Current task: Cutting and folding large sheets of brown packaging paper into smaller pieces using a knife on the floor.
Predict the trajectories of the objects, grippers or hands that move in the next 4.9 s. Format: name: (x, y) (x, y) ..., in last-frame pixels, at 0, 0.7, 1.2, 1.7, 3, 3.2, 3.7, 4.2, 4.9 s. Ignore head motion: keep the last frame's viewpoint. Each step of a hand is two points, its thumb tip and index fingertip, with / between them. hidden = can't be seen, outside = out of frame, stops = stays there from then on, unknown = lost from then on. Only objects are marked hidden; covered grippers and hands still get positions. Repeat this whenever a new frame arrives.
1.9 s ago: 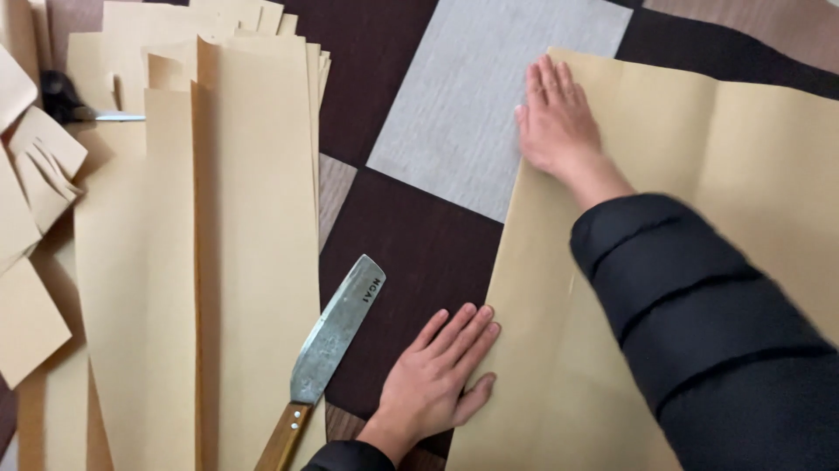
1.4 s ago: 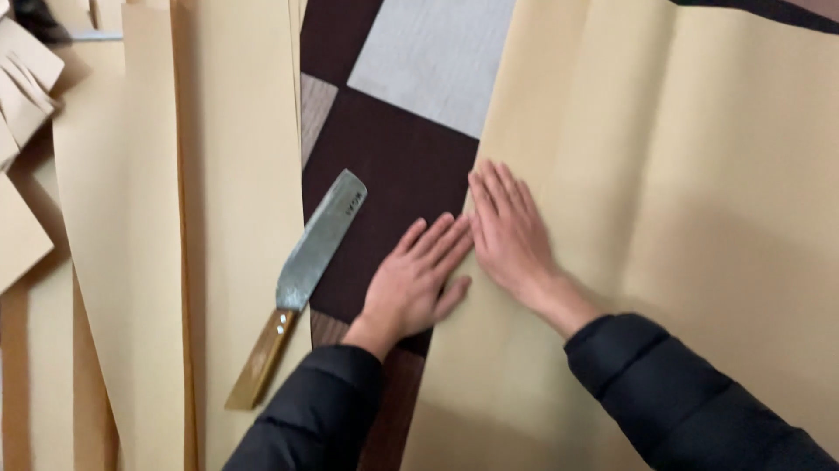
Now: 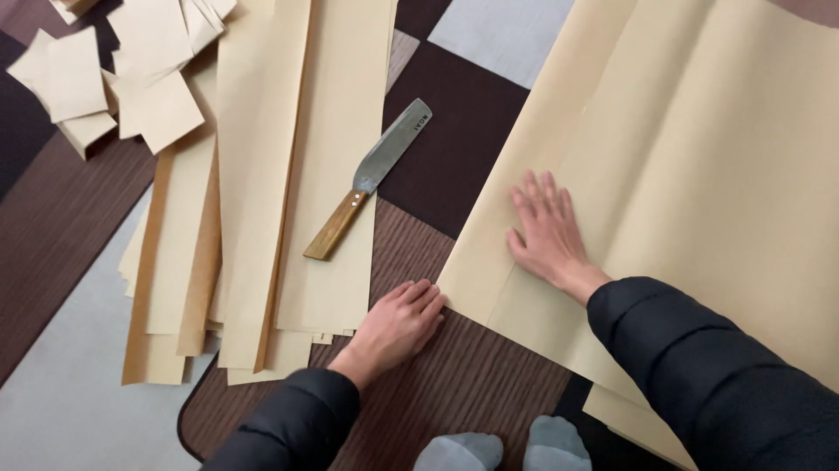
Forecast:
knife with wooden handle: (368, 178) (378, 199) (447, 363) (438, 362) (414, 348) (421, 337) (417, 340) (411, 339) (409, 334)
large brown paper sheet: (675, 183) (663, 183) (656, 194) (650, 192) (633, 193) (626, 193) (628, 192) (629, 191) (635, 190)
left hand: (440, 317)/(442, 296) (374, 243)/(357, 207) (426, 394)/(416, 366) (425, 396)/(413, 369) (412, 377)/(395, 355) (421, 364)/(405, 342) (415, 366)/(399, 344) (411, 365)/(394, 346) (405, 361)/(389, 341)
right hand: (511, 231)/(515, 191) (498, 228)/(502, 189) (508, 215)/(511, 185) (509, 216)/(513, 179) (493, 228)/(513, 182) stops

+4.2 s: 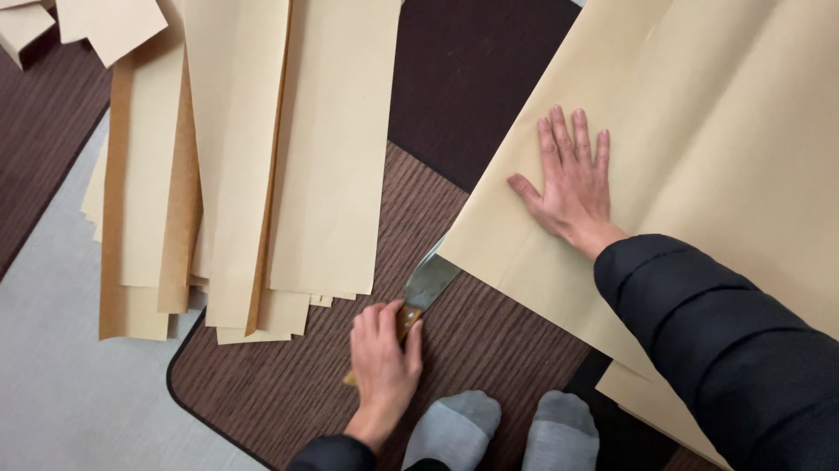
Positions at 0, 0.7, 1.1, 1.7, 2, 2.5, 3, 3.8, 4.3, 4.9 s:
knife with wooden handle: (417, 296) (415, 291) (424, 273) (427, 263) (429, 248) (447, 196) (465, 146) (457, 132) (460, 152) (468, 122)
large brown paper sheet: (684, 141) (692, 140) (692, 134) (704, 139) (710, 136) (729, 134) (737, 141) (714, 78) (705, 83) (712, 74)
left hand: (417, 324)/(400, 303) (412, 320)/(395, 299) (423, 302)/(407, 279) (424, 293)/(407, 272) (425, 279)/(408, 256) (441, 231)/(428, 207) (466, 185)/(459, 159) (485, 178)/(483, 163) (454, 178)/(439, 154) (459, 149)/(447, 122)
right hand: (513, 177)/(546, 119) (513, 178)/(545, 119) (513, 179)/(546, 120) (511, 187)/(546, 125) (510, 187)/(547, 125) (504, 189)/(545, 126) (503, 186)/(543, 127) (578, 14)/outside (574, 16)/outside (576, 15)/outside

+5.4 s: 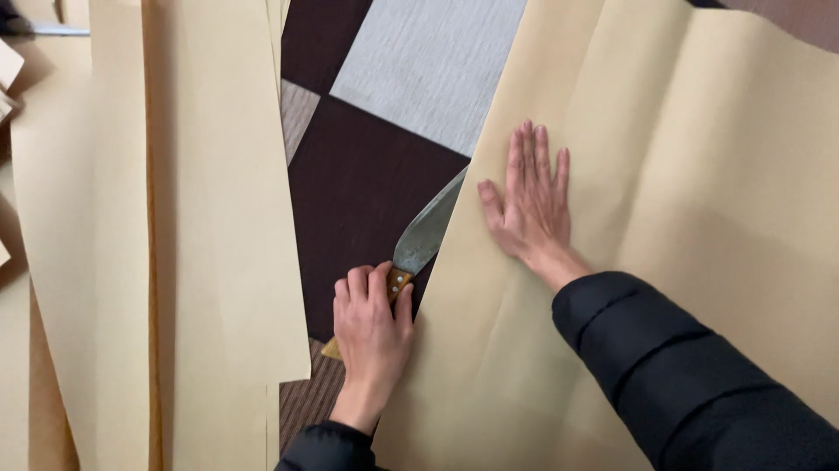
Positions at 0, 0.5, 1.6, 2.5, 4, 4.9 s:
knife with wooden handle: (410, 256) (435, 176) (477, 26) (431, 83) (362, 406) (362, 406)
large brown paper sheet: (649, 235) (668, 213) (704, 178) (692, 214) outside outside
long brown paper strip: hidden hidden hidden (501, 173) (480, 343) (447, 385)
left hand: (410, 287)/(391, 266) (426, 220)/(405, 198) (461, 88)/(440, 67) (422, 146)/(399, 126) (409, 457)/(372, 408) outside/(335, 459)
right hand: (487, 183)/(516, 133) (479, 183)/(513, 128) (471, 177)/(505, 123) (483, 184)/(514, 128) (478, 424)/(474, 370) (472, 374)/(478, 344)

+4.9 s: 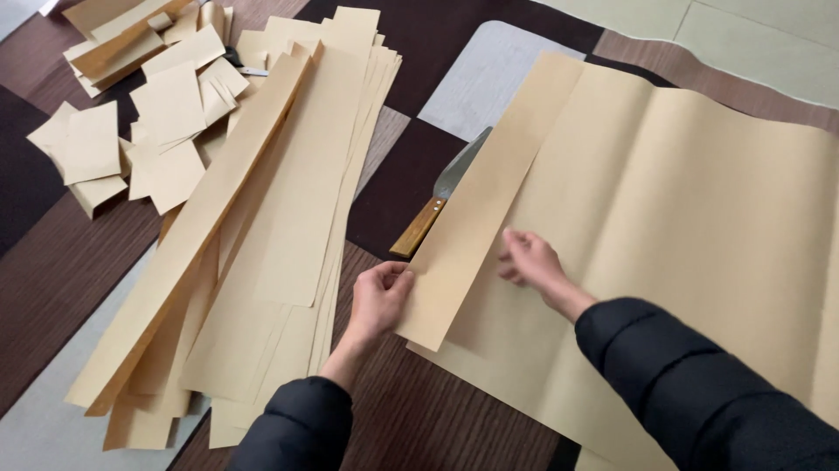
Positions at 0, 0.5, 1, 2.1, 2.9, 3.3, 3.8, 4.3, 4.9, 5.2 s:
knife with wooden handle: (443, 188) (443, 188) (443, 188) (438, 182) (410, 192) stops
large brown paper sheet: (655, 262) (655, 262) (655, 262) (685, 246) (666, 231) (677, 237) (677, 235) (656, 238) (665, 241) (671, 251)
long brown paper strip: (492, 196) (393, 232) (321, 221) (330, 204) stops
left hand: (410, 280)/(412, 274) (331, 334)/(335, 323) (275, 359)/(274, 354) (405, 241)/(402, 215) (458, 291)/(437, 265) (458, 293)/(459, 262) (508, 324)/(501, 283) (452, 294)/(446, 270) (482, 313)/(483, 272) (507, 328)/(507, 288)
right hand: (506, 233)/(511, 239) (416, 218)/(426, 201) (356, 253)/(370, 231) (552, 322)/(569, 275) (523, 322)/(531, 273) (519, 320)/(519, 275) (506, 275)/(510, 290) (534, 314)/(542, 276) (517, 286)/(523, 286) (511, 283)/(523, 295)

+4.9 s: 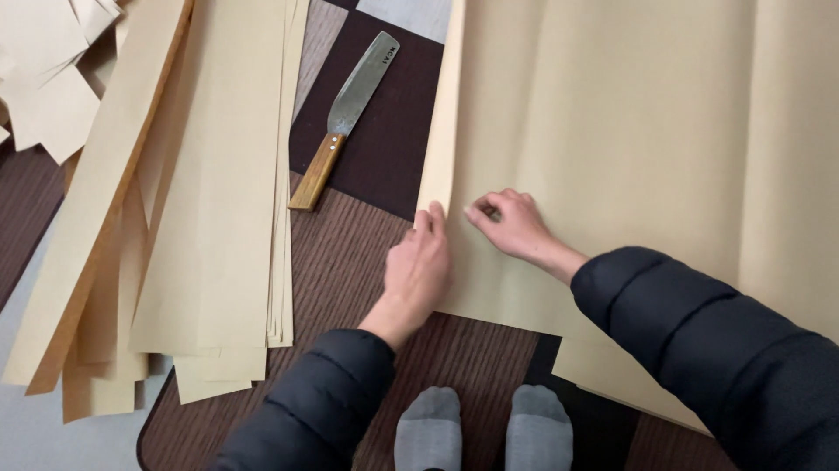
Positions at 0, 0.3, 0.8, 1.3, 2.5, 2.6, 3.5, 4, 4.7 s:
large brown paper sheet: (623, 144) (629, 153) (628, 177) (625, 194) (624, 194) (623, 194) (624, 193) (612, 165) (607, 165)
left hand: (433, 250)/(431, 205) (461, 263)/(458, 220) (424, 283)/(437, 239) (426, 287)/(441, 245) (429, 291)/(442, 247) (429, 291)/(442, 247) (431, 293)/(442, 249) (420, 295)/(431, 255) (419, 297)/(431, 257)
right hand: (469, 216)/(477, 214) (463, 212)/(478, 224) (477, 221)/(487, 229) (484, 236)/(494, 239) (490, 238)/(499, 241) (491, 238)/(500, 241) (490, 242)/(500, 245) (448, 255)/(431, 248) (449, 236)/(429, 212)

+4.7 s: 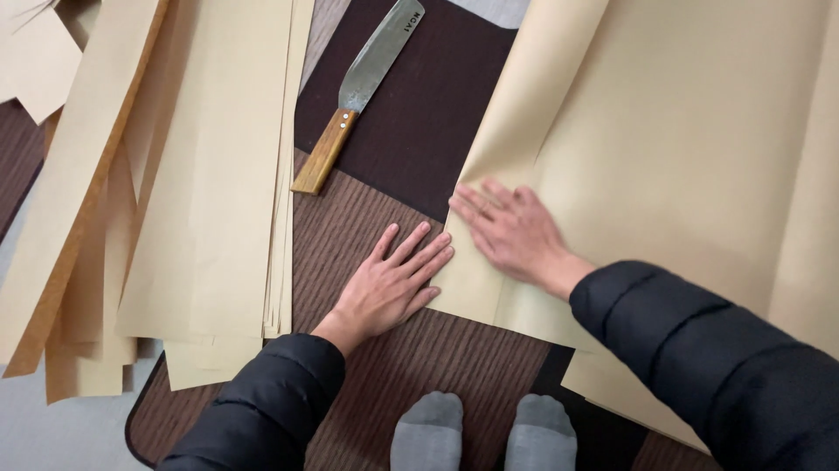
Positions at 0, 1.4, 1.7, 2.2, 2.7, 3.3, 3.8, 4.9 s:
large brown paper sheet: (662, 164) (657, 168) (649, 172) (664, 154) (646, 145) (641, 139) (638, 124) (628, 62)
left hand: (437, 291)/(451, 248) (412, 282)/(456, 251) (405, 343)/(444, 315) (438, 264)/(456, 228) (437, 266)/(449, 228) (433, 262)/(448, 224) (433, 247)/(437, 221) (454, 127)/(464, 86)
right hand: (471, 226)/(450, 199) (468, 219)/(449, 188) (466, 219)/(449, 188) (465, 229)/(451, 198) (470, 166)/(457, 136) (456, 199)/(448, 160) (468, 94)/(467, 59) (475, 1)/outside

